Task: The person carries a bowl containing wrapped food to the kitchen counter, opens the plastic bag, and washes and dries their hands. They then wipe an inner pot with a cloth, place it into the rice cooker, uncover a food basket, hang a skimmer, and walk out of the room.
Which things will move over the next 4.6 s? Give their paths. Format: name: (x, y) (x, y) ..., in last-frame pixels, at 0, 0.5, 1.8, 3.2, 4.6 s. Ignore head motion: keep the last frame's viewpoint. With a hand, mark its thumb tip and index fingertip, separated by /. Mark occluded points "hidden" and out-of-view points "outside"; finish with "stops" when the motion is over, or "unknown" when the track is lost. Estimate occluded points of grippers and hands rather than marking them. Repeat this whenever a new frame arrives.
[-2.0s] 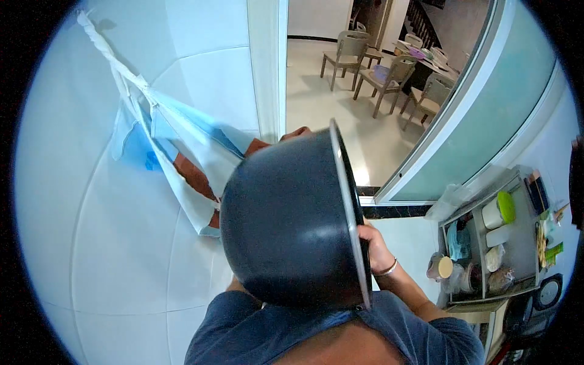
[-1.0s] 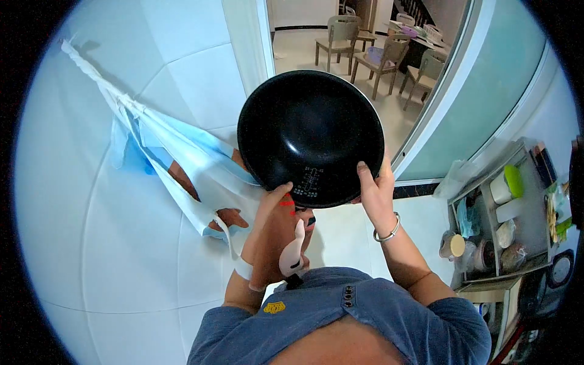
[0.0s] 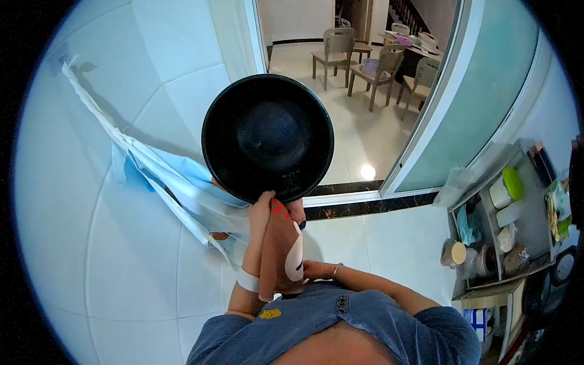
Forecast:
black rice cooker inner pot: (267, 139) (268, 142) (291, 174) (284, 181) (303, 217)
brown and light blue apron cloth: (278, 242) (276, 245) (280, 225) (279, 237) (215, 198)
left hand: (269, 190)/(274, 197) (270, 194)/(272, 196) (252, 208)/(238, 192) (248, 217)/(228, 205) (233, 209)/(249, 187)
right hand: (296, 277)/(290, 263) (291, 284)/(282, 271) (339, 195)/(349, 183) (330, 204)/(339, 184) (339, 231)/(332, 237)

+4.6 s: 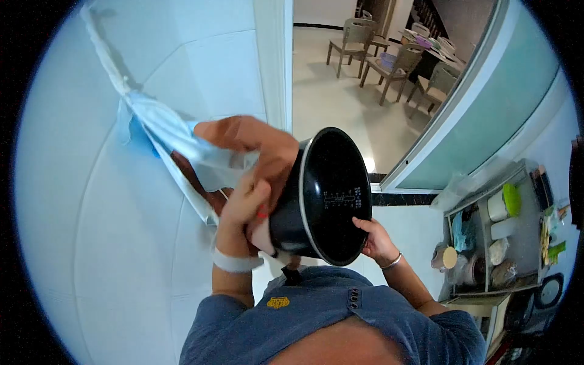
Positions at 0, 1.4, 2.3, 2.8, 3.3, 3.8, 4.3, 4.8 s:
black rice cooker inner pot: (321, 197) (327, 202) (364, 177) (401, 246) (460, 293) (498, 291) (509, 315) (511, 337)
brown and light blue apron cloth: (260, 160) (248, 132) (202, 175) (248, 185) hidden hidden hidden hidden
left hand: (259, 180)/(274, 158) (253, 135)/(281, 133) (255, 226)/(247, 219) (350, 229)/(366, 235) (455, 261)/(458, 268) (502, 257)/(503, 265) (524, 298)/(521, 307) (524, 325)/(521, 332)
right hand: (357, 216)/(348, 221) (352, 223)/(338, 224) (386, 216)/(382, 215) (418, 276)/(413, 274) (459, 319)/(456, 317) (493, 314)/(490, 313) (499, 334)/(496, 333) (501, 354)/(500, 353)

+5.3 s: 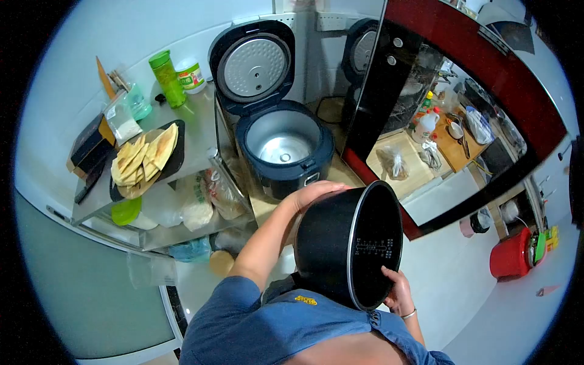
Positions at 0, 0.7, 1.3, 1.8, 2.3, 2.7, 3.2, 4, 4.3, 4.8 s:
black rice cooker inner pot: (349, 246) (358, 190) (350, 185) (351, 181) (352, 173) (333, 133) (280, 113) (284, 123) (285, 131) (282, 137)
left hand: (341, 184)/(355, 190) (277, 134)/(274, 137) (282, 140)/(270, 147) (282, 147)/(272, 148) (281, 147)/(280, 147) (282, 108)/(282, 112) (223, 113)/(229, 107) (246, 127)/(243, 133) (248, 138)/(242, 141) (247, 143)/(244, 146)
right hand: (385, 266)/(378, 264) (386, 203)/(380, 205) (381, 192)/(377, 194) (379, 187)/(376, 190) (380, 177)/(376, 180) (364, 139)/(361, 141) (317, 111)/(316, 112) (314, 119)/(316, 119) (316, 130)/(323, 129) (312, 132)/(326, 134)

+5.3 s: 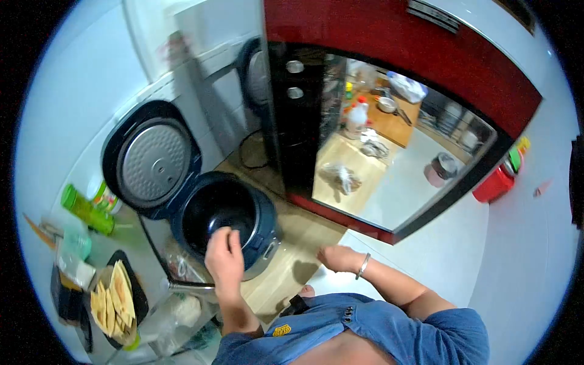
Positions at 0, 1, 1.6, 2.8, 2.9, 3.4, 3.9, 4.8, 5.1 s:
left hand: (236, 234)/(232, 234) (456, 264)/(457, 257) (467, 190)/(462, 186) (432, 109)/(428, 108) (430, 100)/(427, 100) (424, 94)/(420, 95) (416, 86)/(412, 86) (422, 87)/(419, 85) (423, 94)/(419, 92)
right hand: (319, 258)/(325, 257) (445, 293)/(443, 291) (466, 220)/(464, 221) (439, 108)/(437, 111) (433, 100)/(432, 102) (405, 80)/(402, 78) (409, 74)/(405, 73) (415, 86)/(413, 85) (421, 81)/(419, 77)

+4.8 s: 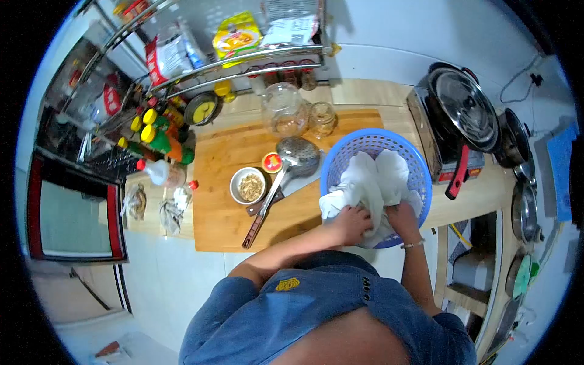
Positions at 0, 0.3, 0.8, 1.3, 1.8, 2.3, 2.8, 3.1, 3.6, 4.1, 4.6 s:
large clear glass jar: (285, 109) (285, 109) (285, 109) (286, 111) (227, 122) (204, 147) stops
metal skimmer: (283, 173) (283, 173) (283, 173) (283, 173) (283, 173) (283, 173) (283, 173) (283, 173) (288, 176) (262, 158) (287, 151)
left hand: (368, 232)/(374, 223) (355, 244)/(363, 231) (319, 209)/(320, 203) (300, 108)/(277, 76) (235, 118)/(211, 93) (209, 146)/(187, 120) (220, 176)/(215, 176) (271, 222)/(272, 219) (258, 239)/(250, 232) (253, 234)/(249, 236) (242, 264)/(249, 273)
right hand: (388, 210)/(392, 203) (417, 214)/(430, 203) (413, 221)/(431, 211) (415, 233)/(435, 217) (406, 234)/(423, 214) (405, 235)/(422, 216) (401, 239)/(417, 223) (391, 238)/(403, 225) (379, 237)/(391, 227) (398, 251)/(407, 240) (379, 283)/(388, 275)

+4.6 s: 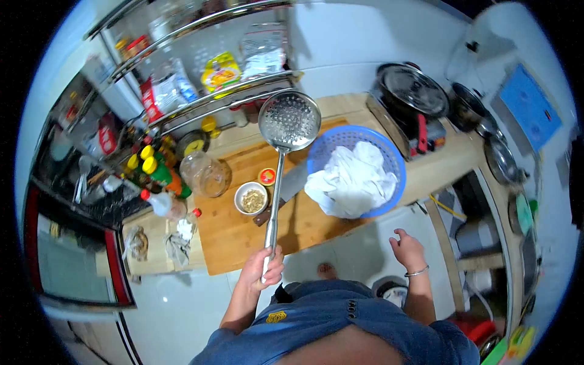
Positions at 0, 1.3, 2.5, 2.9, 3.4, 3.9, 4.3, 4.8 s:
metal skimmer: (282, 155) outside hidden hidden hidden hidden hidden hidden
left hand: (268, 247)/(276, 254) (442, 364)/(444, 357) (547, 285)/(554, 276) unknown
right hand: (392, 242)/(397, 234) outside unknown

